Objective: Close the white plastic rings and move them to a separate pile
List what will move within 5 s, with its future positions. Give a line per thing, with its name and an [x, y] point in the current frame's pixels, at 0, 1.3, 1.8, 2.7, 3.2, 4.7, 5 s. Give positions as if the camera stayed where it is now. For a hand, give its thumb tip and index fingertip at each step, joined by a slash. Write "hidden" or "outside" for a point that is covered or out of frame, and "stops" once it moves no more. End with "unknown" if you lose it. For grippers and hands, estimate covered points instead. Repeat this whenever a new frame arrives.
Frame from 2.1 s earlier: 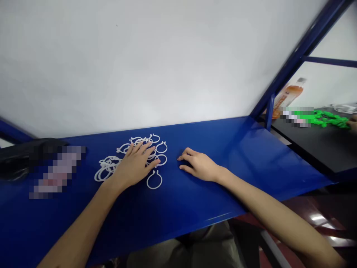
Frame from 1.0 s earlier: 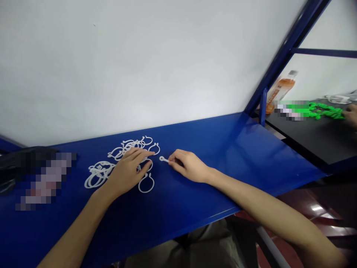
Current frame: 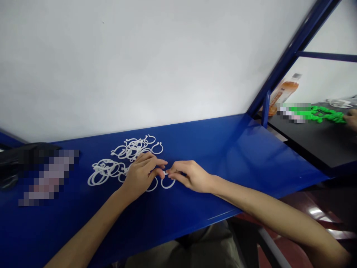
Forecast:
white plastic ring: [167, 181] [204, 146] stops
white plastic ring: [157, 149] [175, 167] [174, 174] [198, 141] [202, 139] stops
white plastic ring: hidden hidden [151, 165] [151, 165] [166, 168] [171, 165] [173, 166]
left hand: [162, 165]/[166, 164] [167, 166]/[167, 159] [166, 165]/[166, 163] [161, 166]/[158, 160] [164, 174]/[170, 168] [163, 163]/[165, 163] [166, 166]/[167, 160]
right hand: [170, 176]/[169, 180] [178, 164]/[177, 164] [173, 168]/[173, 171] [198, 136]/[197, 137] [204, 135]/[205, 139] [170, 173]/[169, 166] [173, 163]/[172, 160]

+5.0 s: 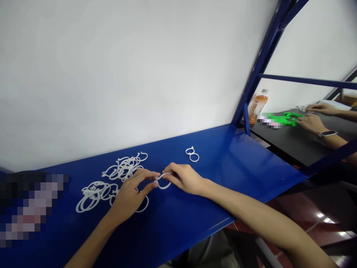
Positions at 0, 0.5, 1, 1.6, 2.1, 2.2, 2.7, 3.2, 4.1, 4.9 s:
white plastic ring: [163, 181] [162, 194] [178, 157] [197, 148] stops
white plastic ring: [142, 156] [142, 156] [142, 156] [150, 157] [162, 162] [166, 163] [168, 170] [166, 180] [200, 142] [197, 145]
white plastic ring: [142, 204] [142, 204] [142, 204] [142, 204] [142, 204] [142, 204] [142, 204] [142, 204] [140, 202] [166, 177]
left hand: [157, 181]/[158, 176] [153, 181]/[156, 184] [152, 177]/[151, 169] [153, 159]/[151, 160] [164, 172]/[165, 170] [166, 173]/[168, 172] [164, 168]/[164, 162] [166, 173]/[163, 171] [139, 198]/[145, 182] [164, 175]/[160, 175]
right hand: [163, 178]/[163, 175] [161, 189]/[163, 191] [179, 153]/[179, 154] [197, 145]/[199, 147] [176, 155]/[177, 155] [171, 164]/[170, 163] [172, 167]/[169, 165] [170, 174]/[166, 178] [204, 142]/[198, 138] [177, 160]/[174, 154]

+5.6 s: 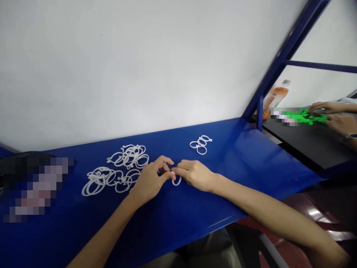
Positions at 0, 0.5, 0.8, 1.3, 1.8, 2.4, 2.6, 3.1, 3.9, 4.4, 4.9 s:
white plastic ring: [176, 179] [208, 138] [211, 141] stops
white plastic ring: [142, 160] [142, 160] [150, 159] [155, 153] [177, 158] [178, 163] [177, 165] [204, 136] [204, 138] stops
white plastic ring: hidden hidden hidden hidden [150, 163] [150, 163] [150, 163] [153, 161] [173, 172] [163, 169] [165, 170]
left hand: [174, 170]/[173, 166] [151, 162]/[147, 158] [152, 162]/[154, 161] [157, 158]/[157, 158] [173, 164]/[175, 164] [172, 165]/[172, 160] [170, 164]/[174, 166] [164, 163]/[157, 159] [173, 166]/[173, 168] [165, 159]/[164, 154] [167, 161]/[166, 153]
right hand: [177, 173]/[172, 175] [209, 136]/[207, 136] [212, 137]/[210, 136] [213, 135]/[209, 136] [208, 133]/[206, 130] [178, 167]/[172, 170] [179, 169]/[176, 177] [205, 133]/[204, 134] [197, 136]/[195, 137] [167, 191]/[168, 170] [173, 174]/[168, 172]

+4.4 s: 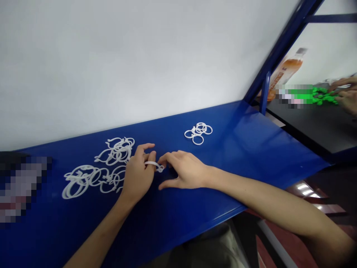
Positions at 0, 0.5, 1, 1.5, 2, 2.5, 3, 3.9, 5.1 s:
white plastic ring: [153, 165] [154, 167] [159, 160] [165, 161] [168, 170] [178, 143] [201, 127] [197, 125] [197, 125]
white plastic ring: hidden hidden hidden hidden hidden hidden [132, 155] [161, 164] [173, 161]
left hand: [155, 153]/[155, 147] [157, 155]/[157, 146] [166, 160]/[167, 148] [168, 163]/[168, 146] [164, 161]/[164, 159] [144, 150]/[146, 143] [130, 150]/[132, 148] [163, 158]/[163, 158] [164, 159]/[163, 150]
right hand: [159, 189]/[159, 165] [163, 171]/[158, 169] [168, 159]/[164, 156] [169, 154]/[167, 156] [168, 163]/[171, 166] [177, 142]/[176, 139] [202, 125]/[198, 124] [166, 160]/[167, 159] [169, 156]/[165, 154]

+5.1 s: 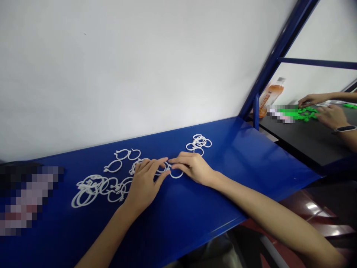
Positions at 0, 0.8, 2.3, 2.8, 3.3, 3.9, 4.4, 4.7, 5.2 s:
white plastic ring: [176, 170] [175, 182] [195, 137] [188, 140] stops
white plastic ring: [162, 167] [162, 167] [162, 167] [164, 164] [173, 170] [171, 170] [172, 177] [172, 181] [172, 169]
left hand: [168, 169]/[167, 161] [164, 172]/[167, 180] [168, 172]/[164, 161] [165, 168]/[164, 160] [172, 175]/[170, 161] [165, 166]/[161, 169] [165, 168]/[161, 171] [164, 170]/[163, 175] [163, 167]/[168, 169]
right hand: [173, 166]/[169, 164] [169, 181]/[172, 181] [192, 141]/[193, 132] [191, 142]/[192, 135] [173, 164]/[171, 165] [168, 177]/[166, 165] [171, 171]/[168, 171] [170, 178]/[168, 177] [173, 167]/[172, 167]

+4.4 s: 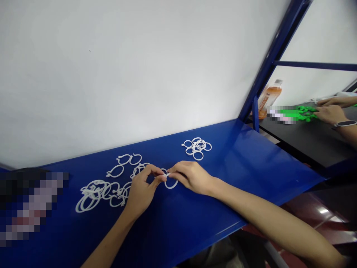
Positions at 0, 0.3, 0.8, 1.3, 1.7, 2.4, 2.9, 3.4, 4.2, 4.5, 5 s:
white plastic ring: [171, 181] [171, 185] [171, 173] [172, 169] [196, 143] [191, 149] hidden hidden hidden hidden hidden
white plastic ring: [162, 174] [162, 174] [162, 174] [162, 174] [161, 174] [166, 173] [172, 173] [171, 186] [198, 147] [198, 148] hidden
white plastic ring: hidden hidden hidden hidden hidden hidden [145, 168] [145, 168] [149, 170] [153, 168] [163, 169]
white plastic ring: hidden hidden hidden hidden hidden hidden [138, 173] [138, 173] hidden hidden [159, 177]
left hand: [165, 172]/[161, 175] [164, 174]/[163, 179] [163, 172]/[168, 173] [163, 172]/[167, 171] [169, 177]/[166, 166] [169, 177]/[167, 161] [166, 174]/[168, 169] [162, 177]/[168, 180] [154, 170]/[153, 163] [158, 169]/[156, 160] [166, 176]/[166, 163]
right hand: [170, 175]/[167, 175] [169, 182]/[168, 181] [173, 171]/[172, 171] [172, 177]/[170, 165] [191, 144]/[194, 139] [181, 151]/[182, 148] [172, 167]/[170, 167] [170, 181]/[169, 183] [194, 150]/[193, 149] [194, 147]/[195, 145] [171, 171]/[170, 163]

